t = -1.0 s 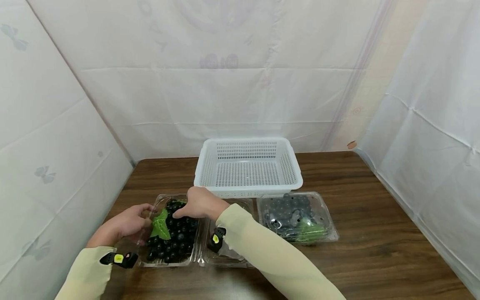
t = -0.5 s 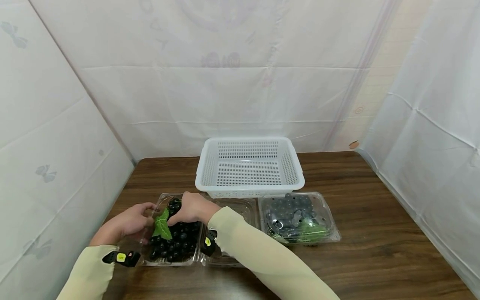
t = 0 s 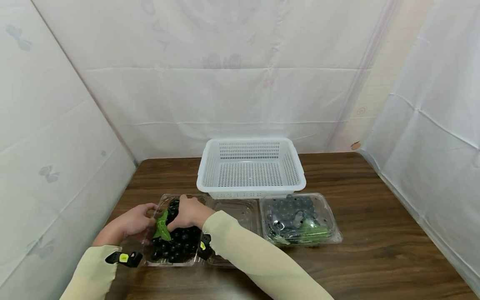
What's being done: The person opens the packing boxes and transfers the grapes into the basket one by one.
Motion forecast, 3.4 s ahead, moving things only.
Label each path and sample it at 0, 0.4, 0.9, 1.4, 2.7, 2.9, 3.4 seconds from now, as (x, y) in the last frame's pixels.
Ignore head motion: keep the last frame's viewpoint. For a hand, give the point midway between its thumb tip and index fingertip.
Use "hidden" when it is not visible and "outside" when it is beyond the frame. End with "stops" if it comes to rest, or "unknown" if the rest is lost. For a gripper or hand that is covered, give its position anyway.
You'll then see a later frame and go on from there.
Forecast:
bunch of dark grapes with green leaf: (175, 233) (174, 233) (174, 234) (175, 234) (183, 214) (188, 207) (203, 192)
right hand: (167, 213) (165, 213) (165, 213) (163, 214) (173, 192) (179, 184) (193, 170)

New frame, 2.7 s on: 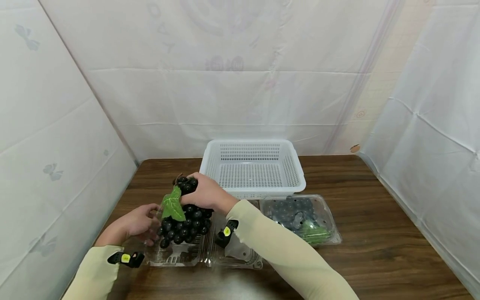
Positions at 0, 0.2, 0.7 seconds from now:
bunch of dark grapes with green leaf: (185, 213) (189, 206) (204, 192)
right hand: (175, 192) (180, 184) (194, 170)

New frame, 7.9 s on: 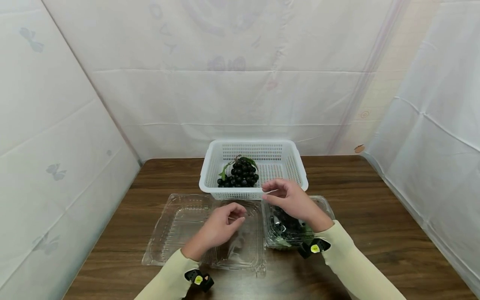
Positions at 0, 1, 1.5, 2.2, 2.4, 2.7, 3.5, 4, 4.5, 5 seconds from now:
left hand: (239, 217) (251, 224) (255, 229) (258, 223) stops
right hand: (257, 193) (270, 208) (280, 225) (281, 231) (281, 231) (280, 230) (279, 230) (274, 229) (271, 228) (268, 228)

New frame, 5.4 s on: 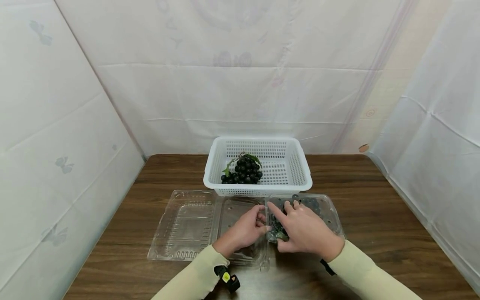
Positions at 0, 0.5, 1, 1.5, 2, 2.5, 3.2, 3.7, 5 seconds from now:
right hand: (267, 223) (268, 224) (268, 224) (268, 224) (267, 218) (268, 215) (272, 222) (285, 221) (305, 222)

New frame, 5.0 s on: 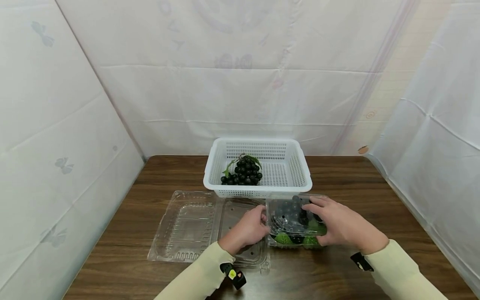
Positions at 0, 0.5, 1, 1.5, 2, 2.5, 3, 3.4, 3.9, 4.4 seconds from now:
bunch of dark grapes with green leaves: (299, 225) (299, 225) (299, 225) (299, 225) (299, 225) (299, 225) (299, 225) (299, 225) (305, 229) (310, 232)
clear plastic clamshell box: (301, 222) (302, 222) (302, 221) (303, 222) (303, 222) (303, 222) (304, 222) (304, 222) (306, 223) (313, 224)
left hand: (262, 219) (263, 220) (263, 219) (262, 219) (262, 218) (262, 218) (264, 218) (264, 219) (265, 220) (271, 224)
right hand: (305, 223) (306, 220) (306, 219) (305, 219) (305, 217) (308, 217) (311, 213) (310, 210) (312, 209) (326, 209)

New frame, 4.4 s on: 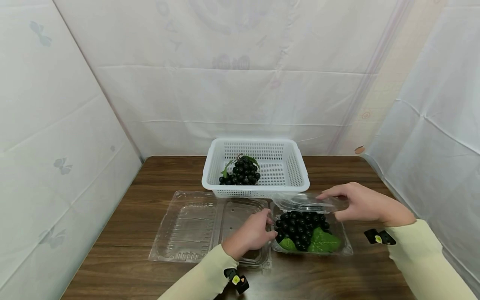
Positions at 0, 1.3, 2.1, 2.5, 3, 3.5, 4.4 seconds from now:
bunch of dark grapes with green leaves: (305, 231) (328, 236) (325, 239) (320, 241) (308, 240) (297, 238) (287, 236)
clear plastic clamshell box: (216, 229) (216, 229) (216, 229) (216, 229) (216, 229) (216, 229) (203, 231)
clear plastic clamshell box: (310, 223) (333, 226) (338, 223) (341, 225) (336, 230) (326, 232) (314, 235)
left hand: (269, 223) (290, 224) (288, 219) (283, 214) (276, 211) (266, 202) (252, 202)
right hand: (322, 208) (352, 197) (365, 191) (371, 196) (374, 212) (368, 226) (360, 237)

